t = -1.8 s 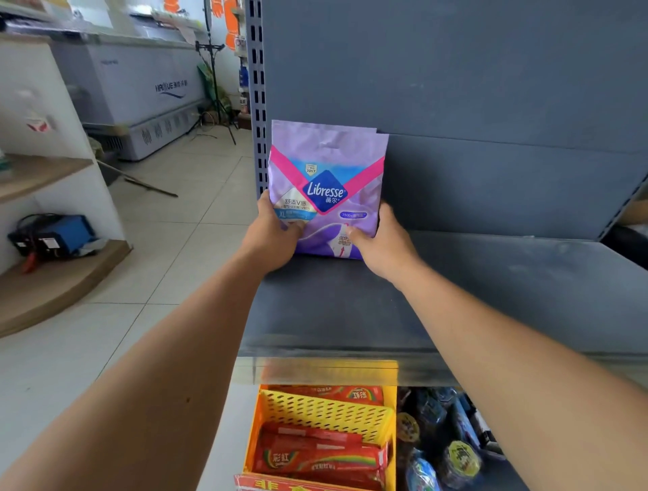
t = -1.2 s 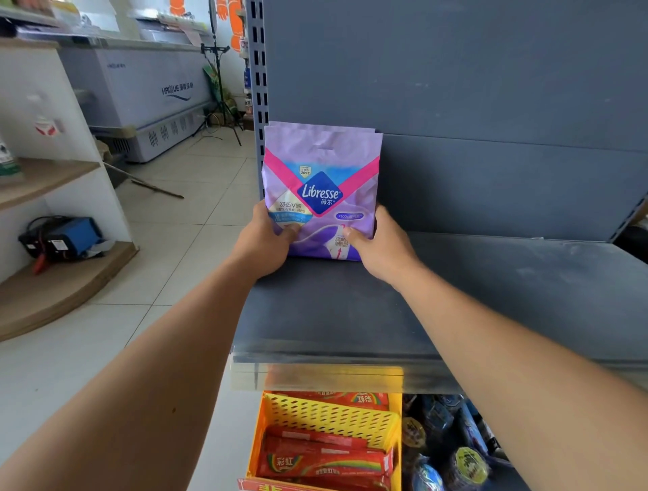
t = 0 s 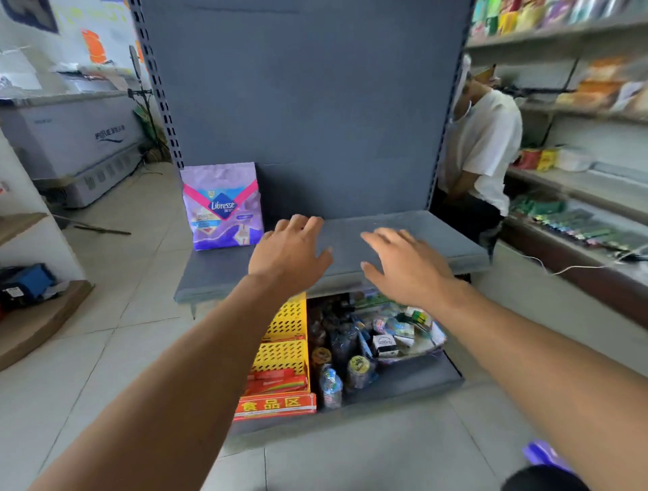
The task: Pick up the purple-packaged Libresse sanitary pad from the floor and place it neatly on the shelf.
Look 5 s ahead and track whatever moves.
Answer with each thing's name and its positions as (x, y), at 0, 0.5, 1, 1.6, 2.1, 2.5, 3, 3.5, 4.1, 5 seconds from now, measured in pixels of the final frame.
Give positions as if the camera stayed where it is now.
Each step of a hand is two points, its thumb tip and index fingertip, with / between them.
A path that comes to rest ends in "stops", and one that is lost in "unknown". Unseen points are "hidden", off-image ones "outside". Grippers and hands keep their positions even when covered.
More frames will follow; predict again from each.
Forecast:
purple Libresse pad pack: hidden outside outside outside outside (581, 336) (348, 206) (238, 208) (235, 216) (234, 217)
left hand: (330, 246)/(320, 219) (579, 386)/(562, 358) outside outside outside (550, 328)/(541, 317) (323, 224)/(300, 192) (215, 222)/(200, 203) (213, 229)/(197, 215) (217, 236)/(207, 228)
right hand: (362, 260)/(363, 229) (614, 397)/(613, 370) outside outside outside (599, 346)/(613, 353) (383, 214)/(385, 208) (265, 209)/(275, 201) (261, 225)/(269, 204) (258, 227)/(264, 223)

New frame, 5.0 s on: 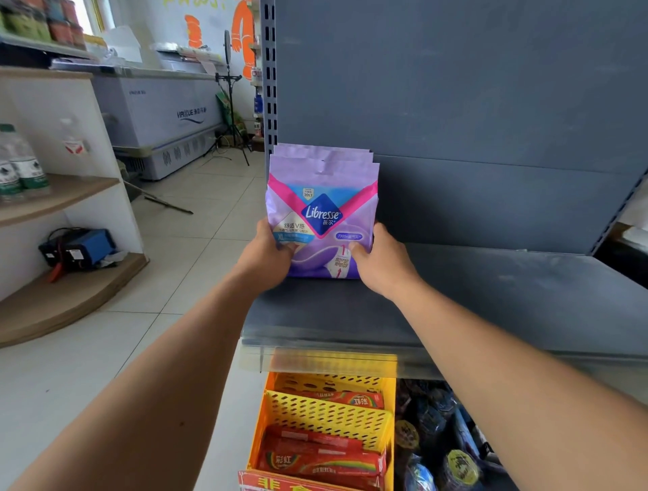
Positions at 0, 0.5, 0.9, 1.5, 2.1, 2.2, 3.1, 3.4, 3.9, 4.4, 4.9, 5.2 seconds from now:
purple Libresse pad pack: outside outside outside outside outside outside outside outside (550, 296) (340, 205) (319, 226) (323, 232)
left hand: (294, 243)/(281, 228) (284, 246)/(254, 205) (422, 261)/(414, 217) outside outside outside outside outside outside/(567, 284) (311, 228)/(295, 207) (297, 258)/(270, 224) (300, 261)/(274, 223)
right hand: (354, 239)/(360, 234) (358, 247)/(378, 224) (474, 292)/(473, 254) outside outside outside outside outside outside (380, 229)/(403, 202) (344, 252)/(366, 225) (348, 258)/(365, 240)

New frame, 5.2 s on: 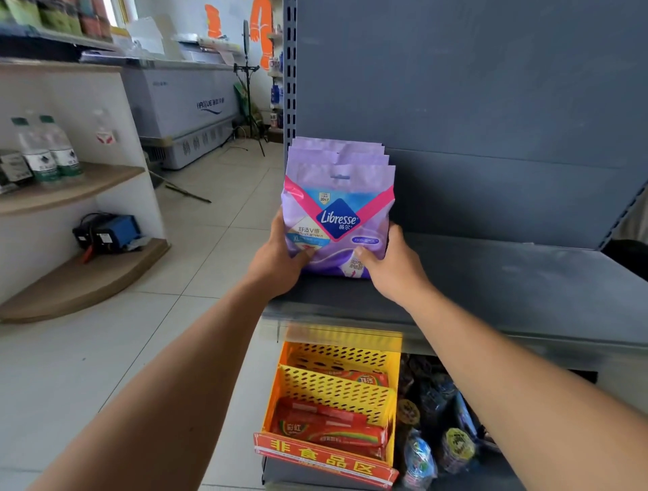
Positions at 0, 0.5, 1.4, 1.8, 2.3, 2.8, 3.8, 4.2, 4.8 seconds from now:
purple Libresse pad pack: (336, 221) (331, 220) (320, 217) (320, 217) (320, 217) (320, 217) (320, 217) (320, 217) hidden
purple Libresse pad pack: outside outside outside outside outside outside outside (581, 308) (343, 208)
left hand: (314, 246)/(291, 211) (309, 247)/(292, 231) (316, 232)/(300, 194) (638, 356)/(615, 314) outside outside outside (576, 315)/(517, 280) (322, 203)/(294, 200)
right hand: (358, 244)/(375, 228) (354, 244)/(369, 228) (387, 246)/(406, 211) outside/(639, 313) outside outside outside outside (381, 207)/(400, 191)

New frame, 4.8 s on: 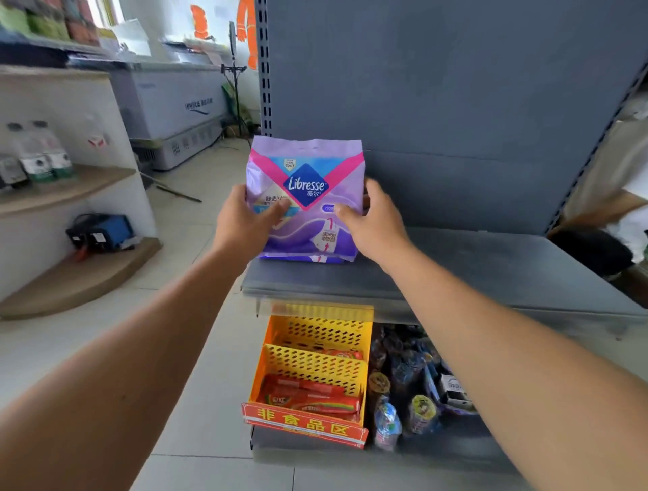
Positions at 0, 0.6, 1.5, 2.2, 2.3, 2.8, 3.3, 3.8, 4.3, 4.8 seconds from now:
purple Libresse pad pack: (305, 199) (302, 218) (301, 220) (295, 220) stops
purple Libresse pad pack: outside outside outside outside outside outside outside outside outside (594, 322)
left hand: (286, 195)/(264, 193) (280, 221)/(266, 212) (274, 242)/(251, 207) (500, 305)/(494, 267) (574, 347)/(566, 311) outside outside outside outside (611, 338)/(579, 303)
right hand: (335, 198)/(352, 185) (323, 225)/(338, 212) (326, 239)/(347, 210) (541, 319)/(537, 286) (621, 364)/(615, 332) outside outside outside outside outside

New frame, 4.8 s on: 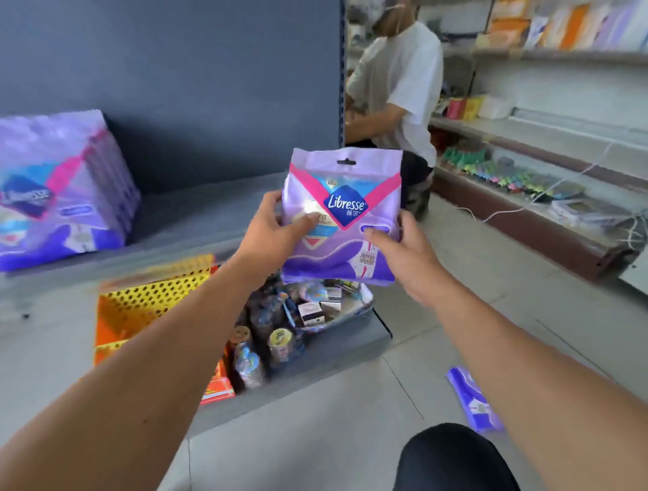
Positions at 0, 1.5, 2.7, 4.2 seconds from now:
purple Libresse pad pack: (341, 216) (44, 213) (22, 211) hidden
left hand: (316, 220)/(298, 201) (1, 247)/outside outside (480, 405)/(472, 389)
right hand: (361, 232)/(374, 225) (67, 225)/(89, 198) (42, 200)/(94, 176) (504, 399)/(518, 394)

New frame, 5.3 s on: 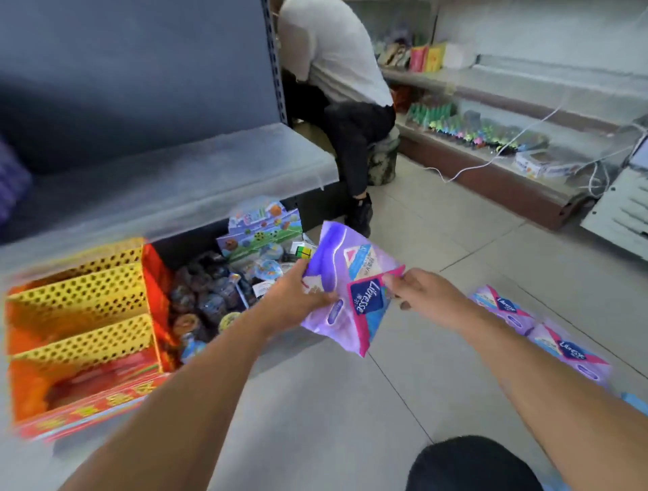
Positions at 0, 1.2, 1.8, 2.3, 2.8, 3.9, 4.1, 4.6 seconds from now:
purple Libresse pad pack: (349, 289) outside (20, 113) (27, 124) (30, 122) (9, 121) stops
left hand: (341, 295)/(324, 274) outside (25, 173)/outside (38, 164)/(24, 107) (44, 175)/(28, 120) (45, 169)/(36, 145) (96, 186)/(94, 167) (305, 237)/(298, 217)
right hand: (382, 276)/(390, 292) outside/(51, 164) (45, 116)/(88, 103) (74, 130)/(87, 125) (71, 138)/(83, 131) (96, 172)/(99, 146) (145, 206)/(151, 176) (343, 257)/(342, 226)

